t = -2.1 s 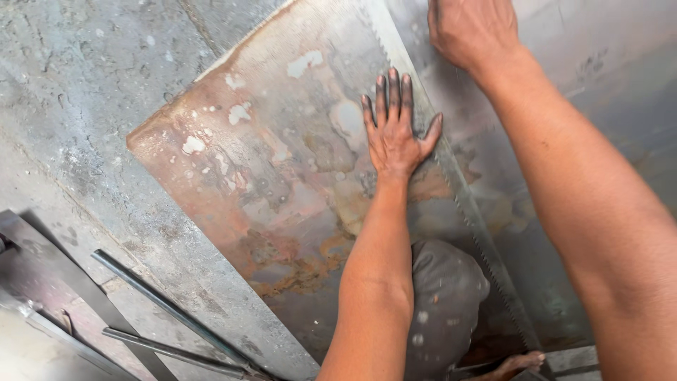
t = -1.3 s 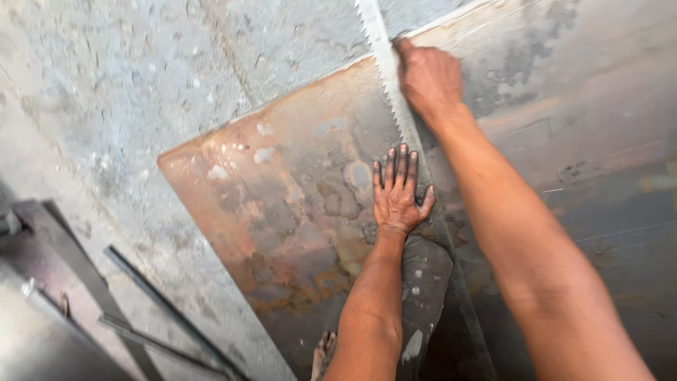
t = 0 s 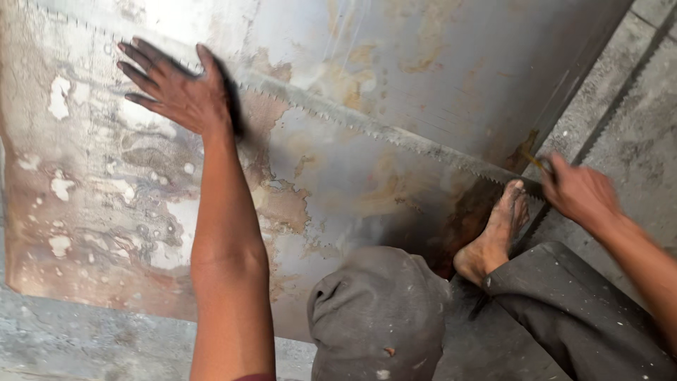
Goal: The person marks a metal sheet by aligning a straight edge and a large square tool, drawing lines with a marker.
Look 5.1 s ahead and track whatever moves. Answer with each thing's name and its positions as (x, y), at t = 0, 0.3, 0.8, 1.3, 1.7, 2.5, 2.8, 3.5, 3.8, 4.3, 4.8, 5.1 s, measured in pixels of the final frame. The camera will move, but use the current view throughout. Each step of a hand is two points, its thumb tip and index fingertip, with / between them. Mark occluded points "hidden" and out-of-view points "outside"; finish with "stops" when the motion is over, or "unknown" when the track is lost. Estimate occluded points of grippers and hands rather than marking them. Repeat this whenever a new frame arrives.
long toothed saw blade: (264, 87) (263, 102) (246, 95) (261, 99) (264, 104) (230, 94) (208, 86) (177, 69) (203, 83) (215, 83) (266, 99) (258, 112)
yellow marker: (535, 162) (470, 188) (465, 192) (466, 198) (462, 192) (283, 33) outside (39, 2) (76, 16) (134, 38) (369, 143) (469, 188)
left hand: (201, 51)/(142, 44) (193, 64)/(127, 50) (190, 63)/(120, 58) (197, 62)/(127, 52) (182, 61)/(124, 51) (182, 65)/(116, 57) (179, 60)/(115, 49) (182, 68)/(127, 53) (174, 63)/(117, 47) (176, 62)/(121, 48) (190, 54)/(131, 46) (175, 70)/(119, 61)
right hand: (547, 179)/(549, 164) (454, 181)/(477, 166) (453, 189)/(471, 176) (455, 190)/(475, 181) (452, 181)/(474, 171) (290, 47)/(283, 33) outside (55, 9)/(48, 4) (392, 139)/(356, 122) (146, 39)/(145, 37) (557, 210)/(546, 185) (454, 189)/(476, 173)

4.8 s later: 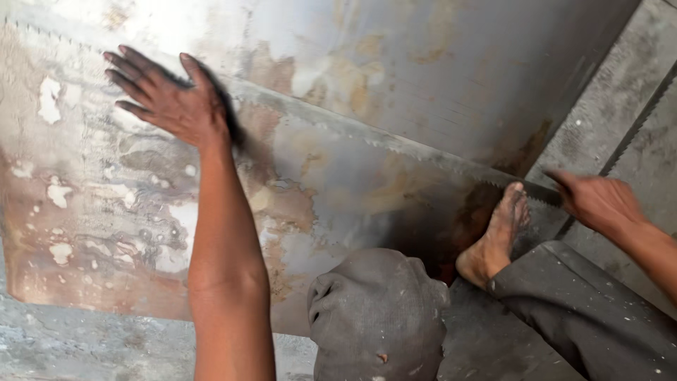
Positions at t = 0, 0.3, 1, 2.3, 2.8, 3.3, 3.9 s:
long toothed saw blade: (264, 98) (257, 114) (255, 121) (263, 122) (225, 116) (201, 111) (205, 112)
yellow marker: (374, 141) (478, 183) (467, 193) (471, 196) (164, 34) hidden hidden
left hand: (182, 55)/(119, 49) (168, 73)/(107, 66) (175, 89)/(103, 91) (173, 82)/(113, 81) (168, 90)/(100, 89) (170, 89)/(106, 84) (167, 90)/(115, 82)
right hand: (569, 202)/(556, 176) (462, 184)/(484, 166) (455, 193)/(472, 183) (459, 190)/(477, 180) (176, 40)/(168, 38) outside (109, 49)/(116, 43)

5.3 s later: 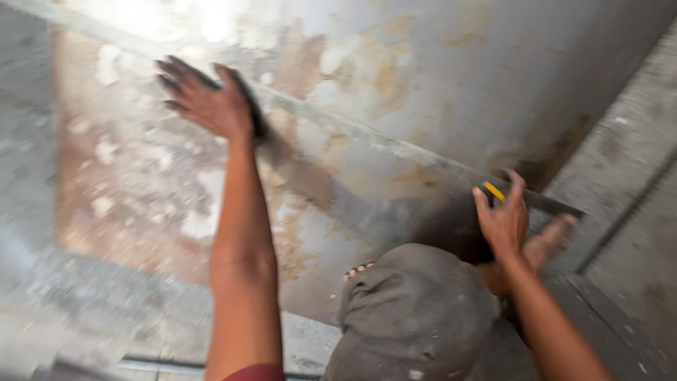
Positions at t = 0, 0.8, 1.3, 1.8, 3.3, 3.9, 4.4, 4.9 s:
long toothed saw blade: (291, 106) (301, 106) (312, 110) (307, 110) (218, 77) (239, 85) (266, 94) (303, 105)
yellow marker: (494, 192) (496, 212) (496, 207) (495, 207) outside hidden hidden hidden
left hand: (220, 65)/(170, 58) (244, 71)/(183, 65) (238, 65)/(182, 57) (237, 65)/(182, 56) (230, 70)/(178, 60) (224, 72)/(172, 54) (231, 75)/(182, 59) (236, 67)/(193, 57)
right hand: (485, 193)/(509, 178) (481, 202)/(502, 197) (485, 197)/(508, 188) (483, 196)/(504, 189) outside (357, 127)/(336, 111) (202, 45)/(191, 42) (591, 235)/(574, 207)

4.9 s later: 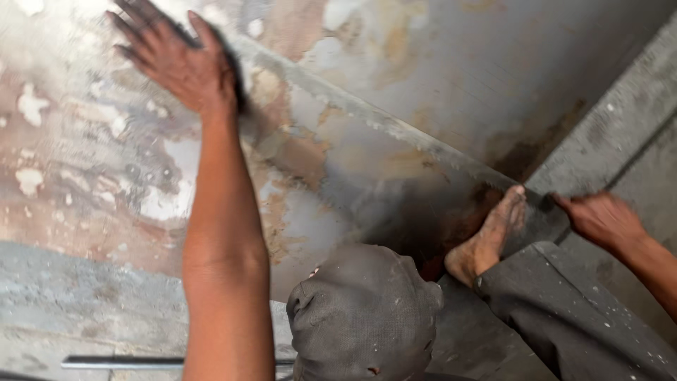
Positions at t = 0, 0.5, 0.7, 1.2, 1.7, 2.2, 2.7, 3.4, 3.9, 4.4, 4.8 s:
long toothed saw blade: (277, 66) (274, 88) (278, 88) (259, 80) (267, 87) (290, 92) (260, 82) (224, 66) (207, 54) (239, 69) (266, 82)
yellow marker: hidden (476, 201) (477, 200) (470, 193) (471, 196) (477, 192) (466, 189) outside hidden hidden hidden
left hand: (192, 9)/outside (186, 31)/(112, 7) (186, 28)/(115, 10) (184, 33)/(105, 13) (188, 37)/(117, 22) (173, 27)/(106, 8) (181, 32)/(110, 16) (177, 29)/(106, 7) (181, 31)/(112, 8) (176, 33)/(117, 7) (185, 40)/(132, 20)
right hand: (567, 210)/(551, 182) (466, 188)/(488, 177) (467, 187)/(489, 179) (462, 194)/(477, 186) (463, 184)/(482, 178) (468, 182)/(491, 173) (461, 172)/(479, 164) outside outside (363, 98)/(343, 81) (285, 66)/(279, 61)

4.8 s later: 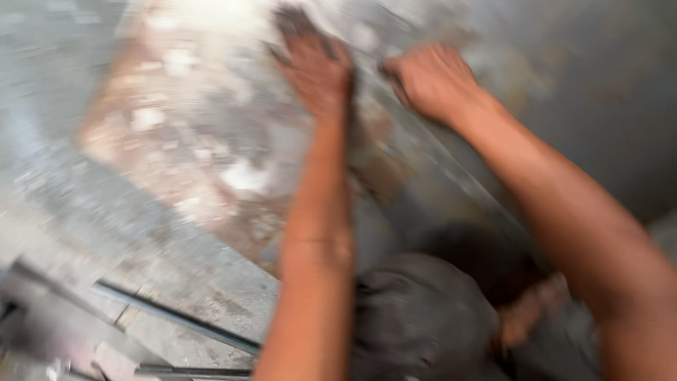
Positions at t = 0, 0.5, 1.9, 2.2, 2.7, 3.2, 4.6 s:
long toothed saw blade: (381, 93) (381, 87) (291, 173) (288, 222) (234, 236) (236, 241) (236, 247)
yellow marker: hidden (569, 242) (429, 272) (389, 298) (380, 336) (362, 325) (361, 339)
left hand: (328, 35)/(292, 5) (331, 25)/outside (243, 153)/(216, 130) (239, 190)/(219, 159) (198, 199)/(143, 184) (192, 206)/(142, 192) (198, 202)/(151, 187)
right hand: (408, 85)/(401, 78) (568, 264)/(571, 252) (433, 282)/(444, 278) (390, 307)/(405, 301) (350, 324)/(358, 319) (367, 327)/(379, 325) (354, 331)/(368, 334)

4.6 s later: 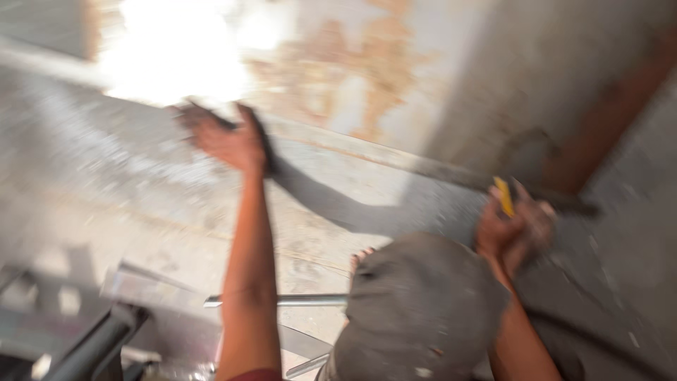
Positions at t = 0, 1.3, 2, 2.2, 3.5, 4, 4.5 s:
long toothed saw blade: (301, 133) (257, 131) (271, 127) (272, 121) (306, 134) (313, 138) (315, 140)
yellow marker: (505, 197) (115, 58) hidden hidden (506, 211) stops
left hand: (242, 102)/(189, 101) (230, 105)/(183, 96) (231, 104)/(184, 90) (228, 101)/(180, 89) (253, 108)/(199, 103) (246, 112)/(196, 105) (245, 114)/(196, 106)
right hand: (490, 192)/(512, 187) (132, 55)/(113, 51) (437, 167)/(416, 149) (294, 104)/(283, 99) (487, 197)/(516, 189) (492, 203)/(520, 191) (493, 200)/(518, 190)

